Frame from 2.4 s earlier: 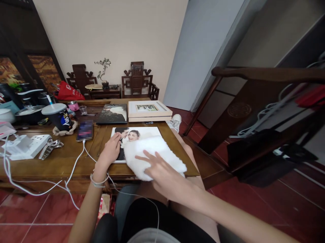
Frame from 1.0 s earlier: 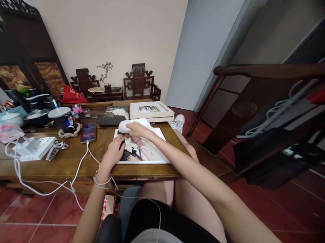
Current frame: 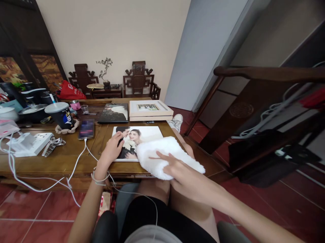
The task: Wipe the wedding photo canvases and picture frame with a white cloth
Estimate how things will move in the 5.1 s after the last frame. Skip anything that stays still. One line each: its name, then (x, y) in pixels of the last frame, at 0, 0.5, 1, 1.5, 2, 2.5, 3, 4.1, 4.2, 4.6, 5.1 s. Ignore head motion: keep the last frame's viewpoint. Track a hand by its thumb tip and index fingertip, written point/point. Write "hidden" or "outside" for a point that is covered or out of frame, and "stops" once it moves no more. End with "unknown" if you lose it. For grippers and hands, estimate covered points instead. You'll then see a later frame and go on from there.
fluffy white cloth: (167, 155) (153, 123) (169, 156) (156, 126) (168, 154) (156, 127) (167, 151) (160, 153) (159, 152) (147, 124) (155, 156)
right hand: (175, 175)/(165, 178) (159, 129)/(154, 132) (176, 177)/(161, 178) (156, 135)/(151, 137) (174, 176)/(161, 178) (156, 136)/(150, 139) (172, 171)/(161, 174) (164, 176)/(154, 179) (163, 173)/(152, 176) (143, 134)/(140, 137) (157, 177)/(143, 177)

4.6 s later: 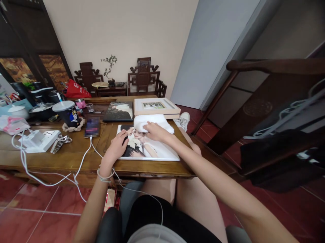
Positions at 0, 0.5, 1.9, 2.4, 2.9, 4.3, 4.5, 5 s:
fluffy white cloth: (152, 123) (160, 155) (148, 135) (161, 142) (131, 121) (161, 124) (160, 124) (165, 146)
left hand: (128, 139)/(130, 133) (128, 139)/(131, 132) (125, 132)/(128, 128) (130, 138)/(131, 132) (129, 139)/(131, 133) (129, 139)/(130, 132) (129, 139)/(130, 132) (121, 130)/(121, 123)
right hand: (148, 132)/(145, 135) (163, 177)/(148, 176) (145, 150)/(138, 150) (166, 158)/(158, 161) (129, 130)/(125, 131) (161, 130)/(157, 133) (162, 132)/(156, 135) (167, 168)/(160, 172)

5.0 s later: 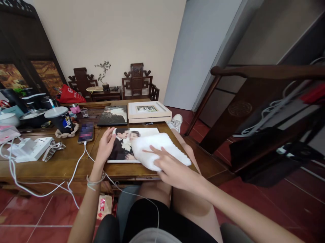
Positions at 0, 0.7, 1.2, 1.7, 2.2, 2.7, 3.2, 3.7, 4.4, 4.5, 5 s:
fluffy white cloth: (158, 149) (197, 108) (196, 127) (177, 132) (167, 142) (163, 143) (162, 139) (156, 130) (155, 129) (155, 130) (166, 148)
white wedding photo canvas: (137, 145) (157, 124) (149, 133) (147, 144) (142, 145) (138, 146) stops
left hand: (116, 135)/(116, 128) (125, 137)/(117, 132) (123, 137)/(127, 138) (122, 138)/(125, 142) (128, 145)/(124, 143) (124, 150)/(117, 149) (122, 148)/(123, 141) (122, 146)/(122, 139) (119, 145)/(119, 137) stops
right hand: (161, 171)/(154, 175) (167, 118)/(172, 122) (191, 123)/(197, 122) (184, 146)/(184, 152) (173, 159)/(166, 164) (168, 161)/(161, 166) (166, 154)/(160, 157) (155, 142)/(149, 143) (155, 140)/(149, 141) (155, 141)/(149, 142) (171, 164)/(162, 168)

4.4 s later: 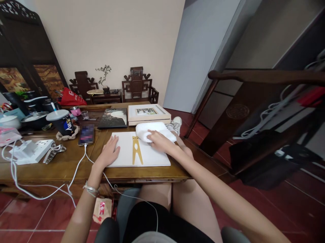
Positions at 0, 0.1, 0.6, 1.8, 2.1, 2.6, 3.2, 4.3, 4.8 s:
fluffy white cloth: (154, 132) (155, 132) (166, 150) (156, 134) (158, 137) (159, 142) (161, 143) (167, 155) (157, 133)
right hand: (154, 142)/(149, 144) (155, 143)/(149, 145) (170, 166)/(161, 170) (156, 145)/(150, 147) (158, 149)/(152, 151) (160, 154)/(153, 157) (162, 154)/(155, 156) (171, 173)/(161, 176) (157, 144)/(151, 147)

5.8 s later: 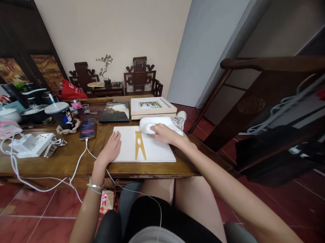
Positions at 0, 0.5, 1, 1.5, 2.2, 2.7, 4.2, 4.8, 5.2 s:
fluffy white cloth: (159, 126) (172, 148) (161, 133) (159, 149) (148, 127) (153, 159) (140, 130) (144, 138) (129, 124)
left hand: (121, 141)/(121, 134) (121, 141)/(121, 134) (121, 141)/(121, 134) (121, 141)/(121, 134) (120, 141)/(121, 134) (121, 141)/(121, 134) (118, 135)/(119, 129) (121, 138)/(122, 132) (122, 140)/(125, 136)
right hand: (157, 134)/(153, 137) (173, 165)/(165, 168) (159, 144)/(153, 146) (155, 167)/(145, 165) (141, 137)/(136, 136) (149, 181)/(141, 179) (130, 140)/(127, 138) (141, 151)/(138, 153) (122, 129)/(121, 131)

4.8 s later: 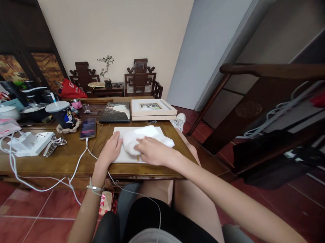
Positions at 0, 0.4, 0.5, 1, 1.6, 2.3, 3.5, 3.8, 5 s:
fluffy white cloth: (145, 139) (130, 124) (127, 124) (160, 127) (164, 133) (177, 156) (172, 149) (160, 128) (154, 133)
right hand: (142, 152)/(138, 154) (123, 130)/(121, 131) (120, 129)/(119, 130) (161, 133)/(157, 137) (167, 148)/(162, 152) (182, 176)/(174, 181) (174, 166)/(166, 168) (156, 137)/(152, 139) (148, 144)/(142, 144)

